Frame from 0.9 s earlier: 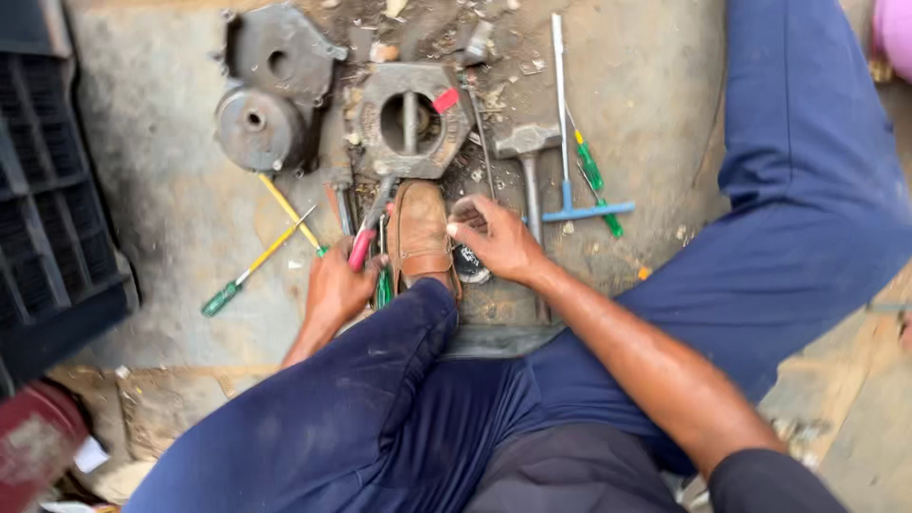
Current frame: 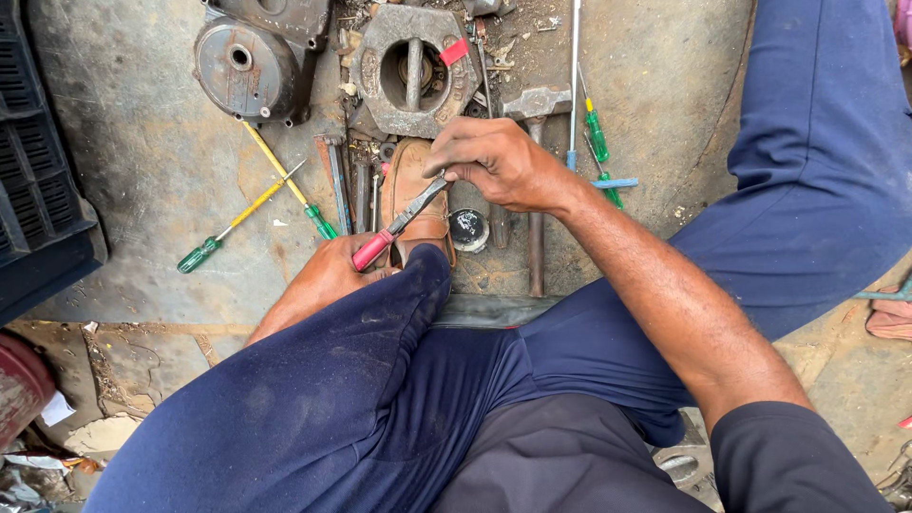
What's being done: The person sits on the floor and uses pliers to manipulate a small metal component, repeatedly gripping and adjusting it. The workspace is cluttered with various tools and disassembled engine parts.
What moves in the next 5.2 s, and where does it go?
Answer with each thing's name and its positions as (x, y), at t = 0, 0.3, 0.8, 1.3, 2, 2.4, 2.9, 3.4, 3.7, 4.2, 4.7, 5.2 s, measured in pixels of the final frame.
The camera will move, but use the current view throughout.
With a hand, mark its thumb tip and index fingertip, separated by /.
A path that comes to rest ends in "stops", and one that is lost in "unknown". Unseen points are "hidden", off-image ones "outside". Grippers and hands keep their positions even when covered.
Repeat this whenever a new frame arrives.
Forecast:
pliers with red handles: (400, 222) (397, 222) (398, 220) (400, 218) (398, 205) (401, 199) (384, 223) (384, 215) (396, 220) (408, 211) (395, 198) (396, 210)
small cylindrical metal component: (447, 172) (440, 170) (441, 167) (442, 169) (436, 150) (446, 150) (446, 195) (456, 196) (466, 193) (475, 166) (481, 177) (482, 200)
left hand: (398, 273)/(383, 253) (397, 272)/(384, 253) (397, 274)/(387, 255) (395, 271)/(388, 254) (404, 266)/(393, 236) (398, 253)/(385, 227) (363, 268)/(366, 234) (356, 255)/(354, 230) (376, 275)/(380, 243) (397, 271)/(392, 236) (363, 217)/(335, 193) (335, 211)/(328, 185)
right hand: (451, 174)/(428, 168) (445, 171)/(431, 160) (444, 175)/(432, 161) (448, 174)/(433, 160) (452, 153)/(433, 141) (468, 154)/(448, 140) (457, 202)/(439, 183) (483, 193)/(454, 181) (487, 192)/(463, 174) (473, 171)/(470, 151) (498, 183)/(472, 146) (470, 235)/(475, 187)

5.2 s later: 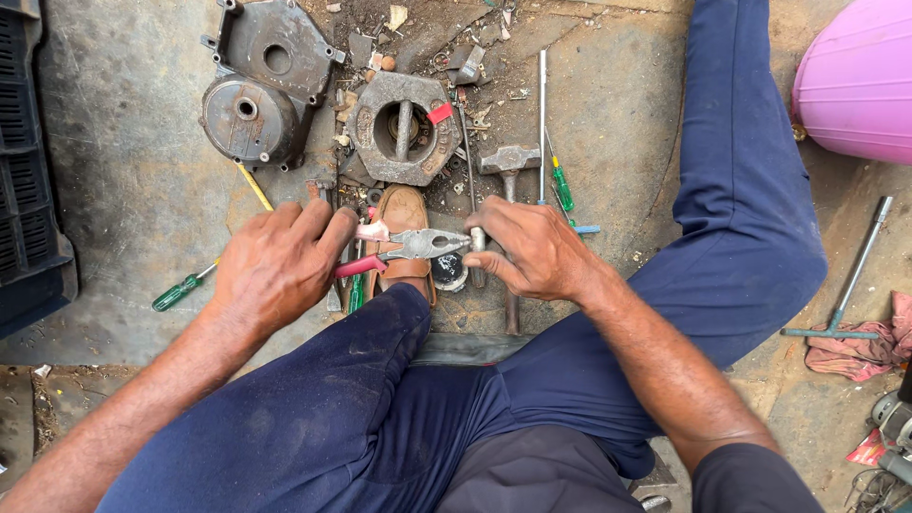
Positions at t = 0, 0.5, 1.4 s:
pliers with red handles: (399, 247) (411, 242) (406, 124)
small cylindrical metal component: (477, 238) (494, 229) (559, 160)
left hand: (343, 247)/(339, 223) (377, 247)/(361, 222) (370, 130)/(384, 86)
right hand: (467, 269)/(471, 228) (474, 246)/(482, 225) (540, 187)/(568, 179)

